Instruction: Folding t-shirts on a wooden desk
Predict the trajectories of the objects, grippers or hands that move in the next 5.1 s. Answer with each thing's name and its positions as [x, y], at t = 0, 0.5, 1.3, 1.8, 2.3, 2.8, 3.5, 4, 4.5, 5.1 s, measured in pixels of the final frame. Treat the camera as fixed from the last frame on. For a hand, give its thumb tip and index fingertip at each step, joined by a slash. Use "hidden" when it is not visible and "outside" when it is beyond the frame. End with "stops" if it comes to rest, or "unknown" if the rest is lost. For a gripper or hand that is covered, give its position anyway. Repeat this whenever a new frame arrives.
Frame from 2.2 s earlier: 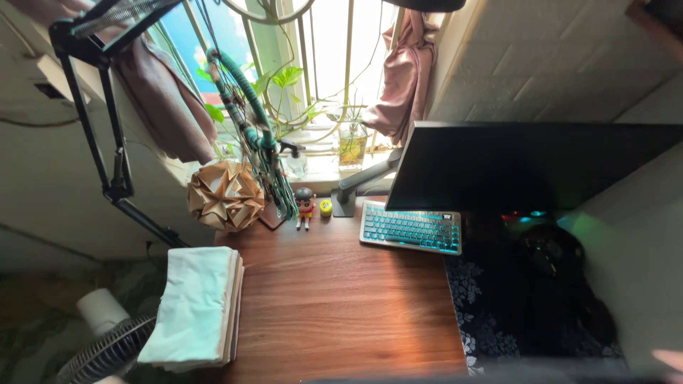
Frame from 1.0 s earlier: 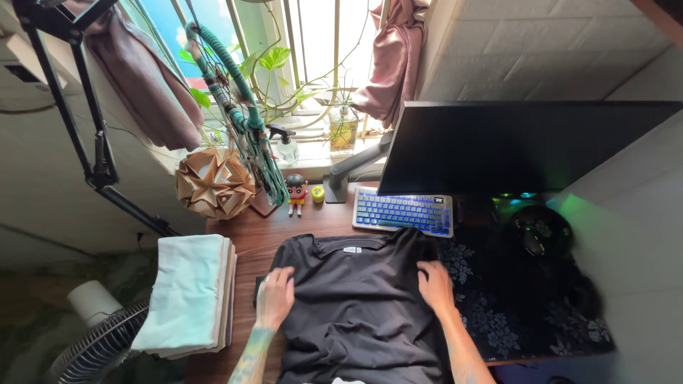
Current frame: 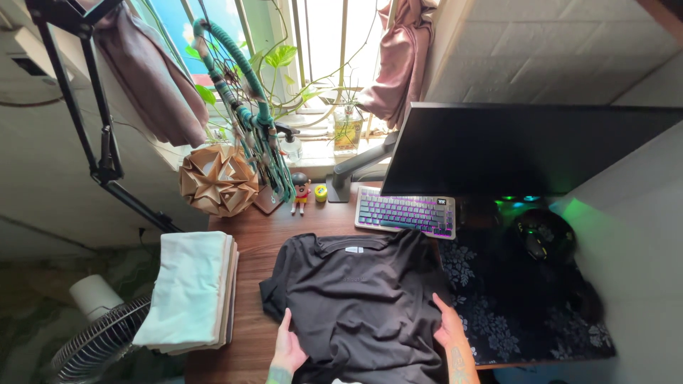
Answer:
black t-shirt: [363, 310] [360, 312] [362, 313] [366, 317] [364, 319] [365, 320] [369, 293] [374, 259] [370, 234] [363, 274]
left hand: [290, 307]/[313, 311] [270, 315]/[266, 321] [266, 306]/[284, 299] [279, 309]/[286, 306] [279, 318]/[280, 318] [275, 325]/[266, 333] [221, 274]/[219, 277] [225, 235]/[215, 238] [237, 197]/[228, 200] [253, 278]/[246, 279]
right hand: [433, 293]/[430, 294] [464, 279]/[477, 280] [467, 291]/[461, 290] [470, 291]/[468, 305] [454, 303]/[468, 320] [465, 303]/[465, 325] [518, 262]/[504, 263] [525, 222]/[527, 229] [513, 196]/[513, 196] [489, 271]/[486, 268]

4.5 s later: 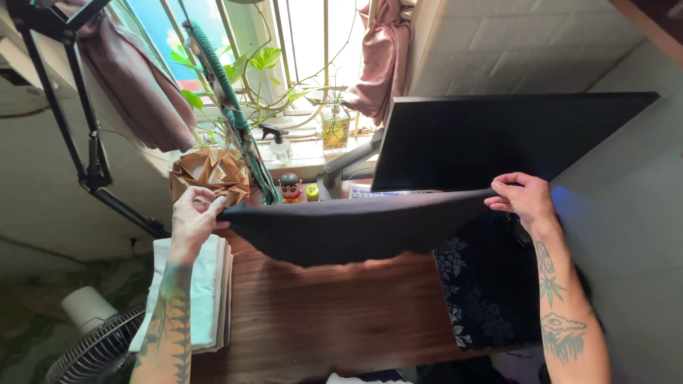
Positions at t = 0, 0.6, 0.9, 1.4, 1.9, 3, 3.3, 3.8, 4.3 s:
black t-shirt: [357, 227] [354, 268] [355, 302] [353, 319] [350, 318] [352, 314] stops
left hand: [225, 198]/[216, 201] [245, 278]/[238, 280] [262, 341]/[252, 346] [262, 377]/[252, 381] [274, 319]/[270, 306] [278, 285]/[277, 280] [292, 295]/[287, 277] [342, 313]/[347, 293] [347, 316]/[354, 294]
right hand: [493, 184]/[494, 184] [476, 259]/[474, 256] [466, 320]/[466, 318] [453, 358]/[460, 364] [420, 285]/[423, 284] [423, 265]/[414, 262] [425, 275]/[423, 266] [453, 290]/[461, 293] [440, 292]/[451, 300]

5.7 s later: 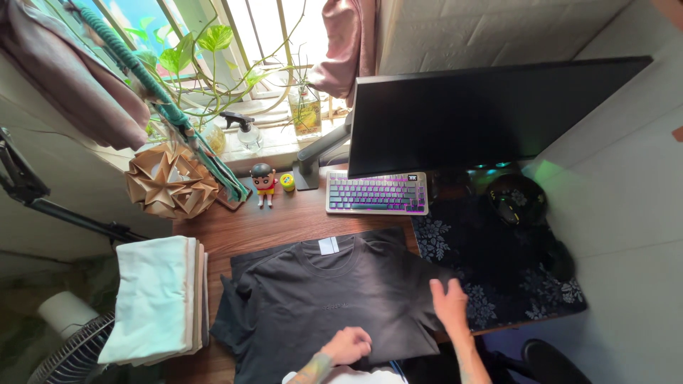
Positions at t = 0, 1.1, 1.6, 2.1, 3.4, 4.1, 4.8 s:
left hand: [367, 349]/[370, 344] [346, 312]/[349, 308] [347, 312]/[351, 306] [360, 330]/[358, 322] [253, 318]/[244, 307] [235, 322]/[233, 314] [295, 356]/[306, 353]
right hand: [434, 281]/[441, 285] [381, 261]/[381, 253] [393, 260]/[388, 254] [392, 262]/[399, 247] [407, 266]/[423, 262] [430, 306]/[426, 306] [285, 304]/[299, 295]

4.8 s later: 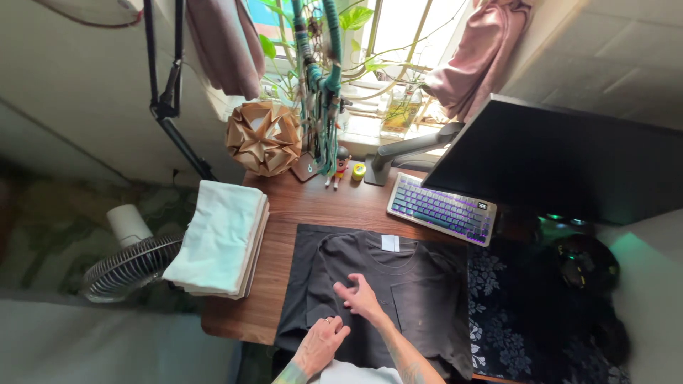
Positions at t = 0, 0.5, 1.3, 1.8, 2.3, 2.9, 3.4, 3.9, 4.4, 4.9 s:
black t-shirt: [374, 299] [375, 299] [378, 298] [378, 297] [377, 296] [375, 300] [374, 302] [366, 298] [357, 294] [342, 294]
left hand: [328, 336]/[339, 337] [329, 353]/[331, 344] [292, 325]/[292, 317] [288, 324]/[294, 317] [282, 328]/[288, 323] [286, 308]/[283, 306] [292, 296]/[286, 293] [308, 292]/[310, 283] [387, 339]/[385, 323] [379, 350]/[373, 342]
right hand: [337, 285]/[346, 281] [320, 333]/[307, 302] [372, 307]/[369, 308] [334, 266]/[333, 257] [318, 258]/[313, 247] [412, 276]/[414, 266] [449, 306]/[467, 306] [439, 305]/[459, 300] [421, 299]/[431, 275] [385, 298]/[390, 265]

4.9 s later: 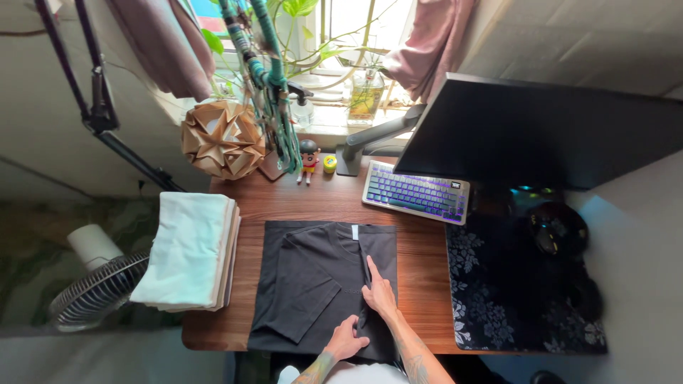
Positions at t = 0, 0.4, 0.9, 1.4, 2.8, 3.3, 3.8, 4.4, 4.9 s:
black t-shirt: [324, 289] [326, 289] [327, 287] [328, 290] [350, 288] stops
left hand: [366, 340]/[360, 333] [360, 351]/[349, 348] [356, 354]/[346, 357] [354, 348]/[355, 356] [324, 322]/[321, 308] [342, 341]/[356, 321] [353, 350]/[365, 336] [339, 352]/[343, 338] [347, 358]/[356, 356]
right hand: [368, 288]/[369, 255] [362, 264]/[367, 260] [361, 256]/[362, 239] [363, 259]/[359, 232] [297, 269]/[312, 258] [345, 232]/[348, 234] [360, 232]/[360, 230] [334, 256]/[321, 237] [341, 255]/[323, 228]

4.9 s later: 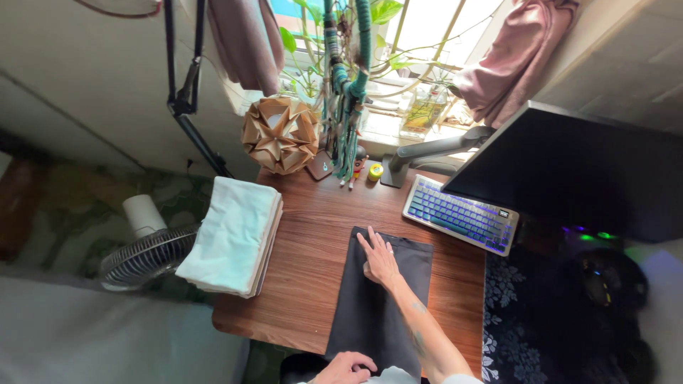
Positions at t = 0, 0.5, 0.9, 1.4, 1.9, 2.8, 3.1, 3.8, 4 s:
left hand: [367, 371]/[375, 370] [368, 315]/[378, 309] [375, 312]/[387, 300] [374, 314]/[388, 300] [385, 313]/[387, 303] [357, 275]/[358, 267] [351, 269]/[354, 267] [350, 270]/[341, 261] [348, 294]/[338, 287]
right hand: [372, 265]/[358, 235] [382, 332]/[380, 330] [374, 370]/[376, 369] [375, 360]/[373, 364] [383, 355]/[383, 350] [384, 271]/[383, 273] [398, 275]/[399, 271] [430, 279]/[434, 281] [428, 298]/[427, 305]

